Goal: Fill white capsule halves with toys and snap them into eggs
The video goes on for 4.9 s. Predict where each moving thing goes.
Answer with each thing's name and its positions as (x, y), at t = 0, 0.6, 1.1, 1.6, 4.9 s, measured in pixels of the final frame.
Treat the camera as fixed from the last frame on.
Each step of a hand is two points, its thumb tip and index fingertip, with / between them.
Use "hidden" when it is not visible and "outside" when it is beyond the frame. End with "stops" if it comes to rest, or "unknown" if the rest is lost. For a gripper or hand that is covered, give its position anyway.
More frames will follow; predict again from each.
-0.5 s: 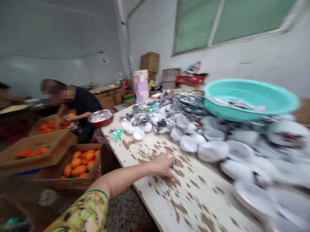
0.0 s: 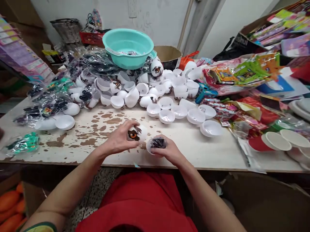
white egg top with dinosaur print: (137, 133) (139, 143) (141, 147) (143, 140) hidden
left hand: (136, 143)/(138, 127) (142, 147)/(143, 134) (145, 152)/(145, 134) (147, 143)/(146, 129) (131, 50)/(129, 41)
right hand: (151, 149)/(152, 141) (151, 154)/(148, 137) (153, 146)/(151, 133) (146, 152)/(154, 130) unknown

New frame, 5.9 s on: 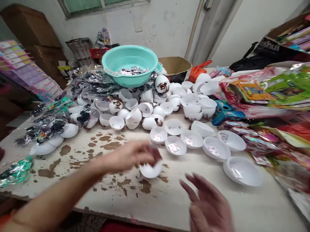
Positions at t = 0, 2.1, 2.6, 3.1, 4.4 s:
handful of small sachets: (153, 155) hidden hidden (134, 199) (129, 186)
white capsule half: (55, 140) (55, 140) (81, 153) (104, 164) (117, 174)

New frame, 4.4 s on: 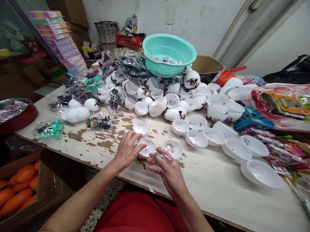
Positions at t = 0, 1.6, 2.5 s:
handful of small sachets: (160, 158) hidden (160, 173)
white capsule half: (81, 114) (110, 141) (130, 144)
white capsule half: hidden (101, 134) (119, 127)
left hand: (147, 145)/(146, 137) (103, 144)/(100, 145) (115, 133)/(120, 132)

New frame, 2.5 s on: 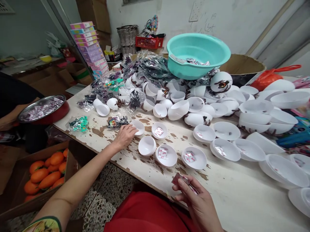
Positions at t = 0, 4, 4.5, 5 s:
left hand: (133, 134)/(138, 133) (204, 60)/(200, 56) (203, 44)/(199, 42) (228, 81)/(229, 75)

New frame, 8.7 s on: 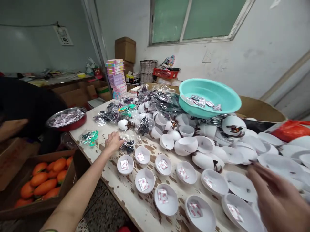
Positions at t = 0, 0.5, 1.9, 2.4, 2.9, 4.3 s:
white capsule half: (200, 214) (200, 214) (200, 214) (200, 214) (200, 214) outside
bagged multicolored toy: (127, 146) (120, 137) (183, 220) outside outside outside
left hand: (124, 140)/(121, 133) (114, 133)/(111, 134) (180, 191)/(176, 193) outside outside (224, 166)/(213, 154)

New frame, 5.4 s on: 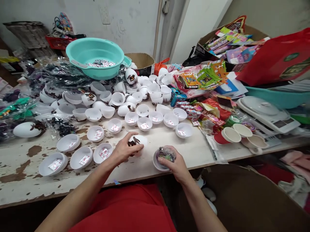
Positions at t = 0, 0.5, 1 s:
white capsule half: (162, 161) (150, 162) (156, 157)
bagged multicolored toy: (167, 155) (149, 158) hidden
white egg top with dinosaur print: (138, 142) (140, 151) (142, 156)
left hand: (145, 148)/(141, 137) (145, 151)/(141, 141) (144, 157)/(144, 143)
right hand: (157, 158)/(161, 149) (150, 169)/(146, 146) (147, 172)/(149, 144)

